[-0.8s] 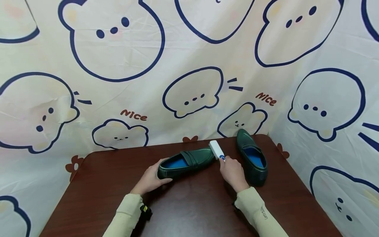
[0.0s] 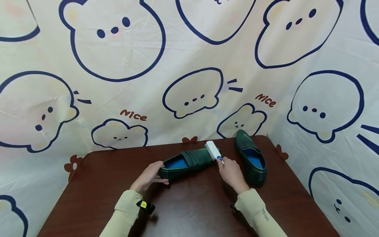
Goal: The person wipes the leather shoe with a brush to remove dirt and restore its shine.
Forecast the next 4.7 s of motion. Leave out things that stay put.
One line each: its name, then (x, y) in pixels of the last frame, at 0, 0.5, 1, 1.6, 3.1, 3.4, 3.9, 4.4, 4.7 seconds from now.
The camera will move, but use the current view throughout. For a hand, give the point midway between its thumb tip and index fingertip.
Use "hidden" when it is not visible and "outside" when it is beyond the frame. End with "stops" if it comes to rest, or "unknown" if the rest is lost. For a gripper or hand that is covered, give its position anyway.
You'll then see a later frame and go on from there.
white and blue shoe brush: (216, 155) (212, 154) (208, 157) (207, 158) (194, 167) (180, 173) (189, 169) (181, 175) (184, 173)
right hand: (215, 163) (212, 164) (208, 166) (207, 167) (194, 177) (182, 181) (190, 178) (183, 183) (186, 181)

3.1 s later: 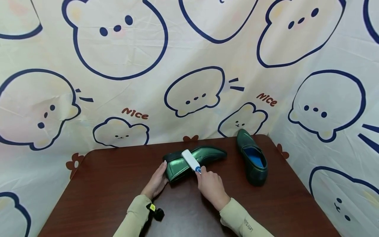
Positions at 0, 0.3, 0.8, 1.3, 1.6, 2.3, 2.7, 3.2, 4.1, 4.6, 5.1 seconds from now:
white and blue shoe brush: (195, 165) (181, 172) (190, 168) (182, 173) (185, 171) (200, 164) (198, 164) (208, 155) (208, 156) (195, 164) (207, 156)
right hand: (195, 175) (183, 180) (191, 176) (184, 181) (188, 180) (197, 167) (196, 168) (205, 159) (205, 159) (193, 168) (206, 160)

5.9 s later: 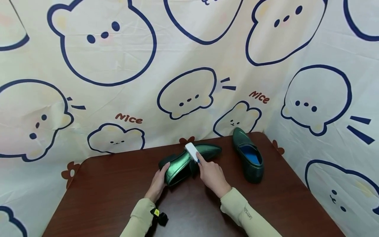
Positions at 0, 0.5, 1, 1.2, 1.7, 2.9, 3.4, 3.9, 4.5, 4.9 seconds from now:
white and blue shoe brush: (195, 156) (216, 152) (193, 154) (196, 153) (213, 150) (211, 148) (203, 146) (219, 147) (206, 147) (218, 148)
right hand: (194, 159) (214, 154) (192, 157) (194, 156) (209, 153) (209, 151) (202, 149) (216, 149) (205, 149) (215, 149)

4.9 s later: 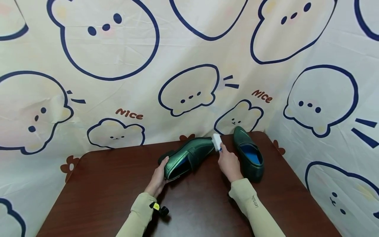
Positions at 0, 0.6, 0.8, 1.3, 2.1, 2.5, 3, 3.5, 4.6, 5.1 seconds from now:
white and blue shoe brush: (219, 146) (206, 144) (212, 145) (219, 147) (220, 147) (223, 149) (228, 151) (226, 156) (226, 159) (226, 159)
left hand: (167, 159) (167, 159) (167, 159) (167, 160) (165, 167) (165, 168) (174, 168) stops
right hand: (216, 147) (204, 146) (210, 147) (217, 149) (218, 150) (221, 151) (224, 153) (224, 159) (223, 161) (223, 162)

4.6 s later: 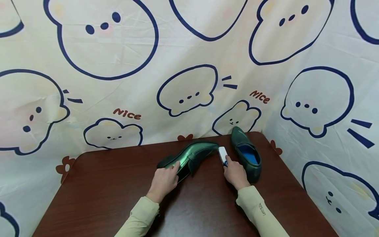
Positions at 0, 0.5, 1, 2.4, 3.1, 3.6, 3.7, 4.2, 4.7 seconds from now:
green leather loafer: (187, 160) (186, 159) (186, 159) (170, 158) (157, 158) (135, 159) (129, 161) (106, 167) (101, 174)
left hand: (172, 171) (172, 168) (166, 163) (147, 167) (133, 170) (109, 176) (105, 177) (81, 184) (74, 189)
right hand: (221, 162) (221, 162) (219, 158) (176, 162) (164, 162) (141, 166) (136, 167) (112, 173) (107, 179)

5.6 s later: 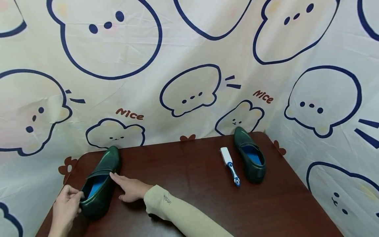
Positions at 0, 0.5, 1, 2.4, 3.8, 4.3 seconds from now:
white and blue shoe brush: (229, 165) (229, 165) (229, 165) (248, 139) (266, 155) (265, 157)
green leather loafer: (250, 155) (250, 155) (250, 155) (250, 155) (249, 155) (242, 155)
left hand: (76, 192) (78, 185) (146, 176) (199, 174) (250, 172) (243, 172)
right hand: (110, 186) (134, 169) (199, 152) (245, 143) (265, 156) (264, 158)

